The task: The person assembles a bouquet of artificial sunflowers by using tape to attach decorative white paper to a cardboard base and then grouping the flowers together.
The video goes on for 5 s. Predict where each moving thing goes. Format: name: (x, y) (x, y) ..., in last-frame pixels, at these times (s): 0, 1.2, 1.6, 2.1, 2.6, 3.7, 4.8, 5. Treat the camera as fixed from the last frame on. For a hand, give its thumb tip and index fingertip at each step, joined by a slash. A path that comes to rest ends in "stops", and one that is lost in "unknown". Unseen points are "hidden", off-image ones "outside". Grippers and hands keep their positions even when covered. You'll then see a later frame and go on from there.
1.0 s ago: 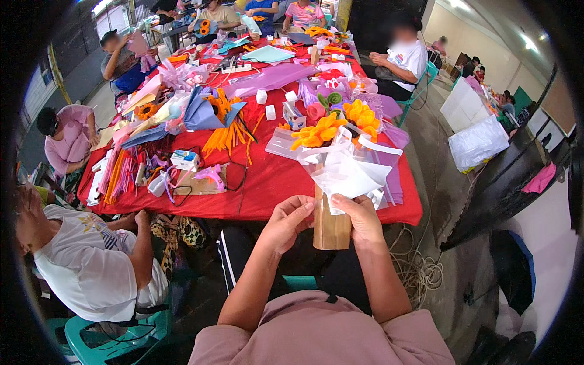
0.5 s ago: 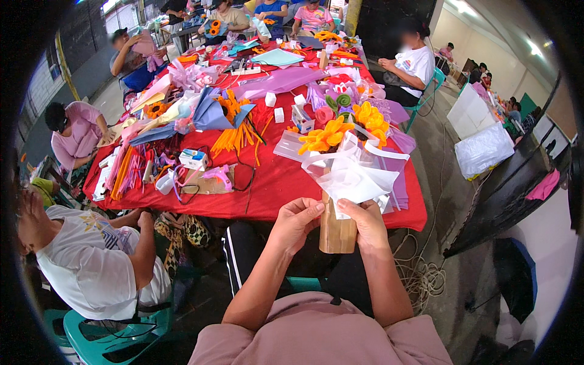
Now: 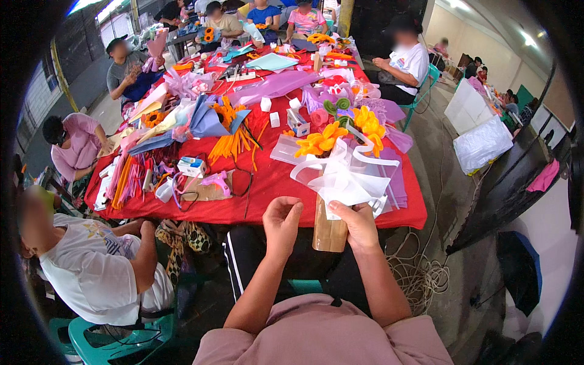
sunflower bouquet with white paper bow and cardboard base: (340, 177) (318, 184) (319, 184) (315, 185) (313, 187) (254, 179) (308, 183) (310, 182)
left hand: (303, 207)/(301, 203) (319, 232)/(319, 204) (318, 236)/(318, 204) (317, 223)/(317, 200) (321, 231)/(318, 207) (285, 231)/(281, 199) (311, 233)/(310, 208) (305, 234)/(311, 211)
right hand: (333, 204)/(335, 188) (317, 222)/(322, 207) (315, 224)/(325, 208) (322, 217)/(327, 203) (323, 218)/(327, 202) (308, 248)/(326, 204) (321, 226)/(330, 197) (322, 229)/(331, 203)

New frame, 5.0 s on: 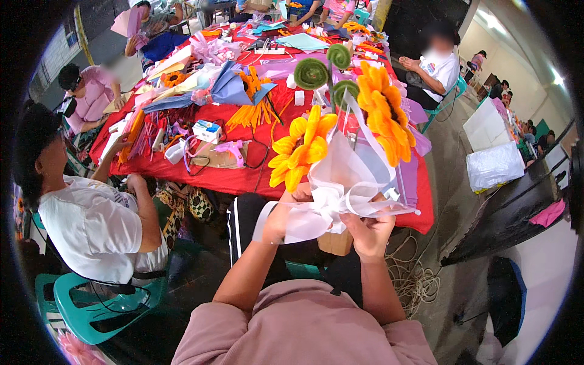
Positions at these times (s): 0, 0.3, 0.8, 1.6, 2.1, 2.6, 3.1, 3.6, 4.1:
sunflower bouquet with white paper bow and cardboard base: (338, 164) (340, 168) (337, 168) (339, 166) (339, 170) (338, 174) (327, 171) (324, 167) (323, 172)
left hand: (323, 217)/(332, 194) (324, 221)/(324, 191) (328, 215)/(327, 197) (327, 209)/(326, 193) (322, 217)/(320, 188) (320, 214)/(317, 188) (320, 209)/(316, 186) (314, 203)/(318, 190) (315, 203)/(317, 192)
right hand: (342, 214)/(355, 189) (341, 218)/(354, 197) (335, 218)/(349, 186) (336, 207)/(350, 185) (337, 212)/(351, 185) (339, 212)/(353, 184) (330, 204)/(341, 179) (323, 205)/(335, 182) (323, 200)/(331, 184)

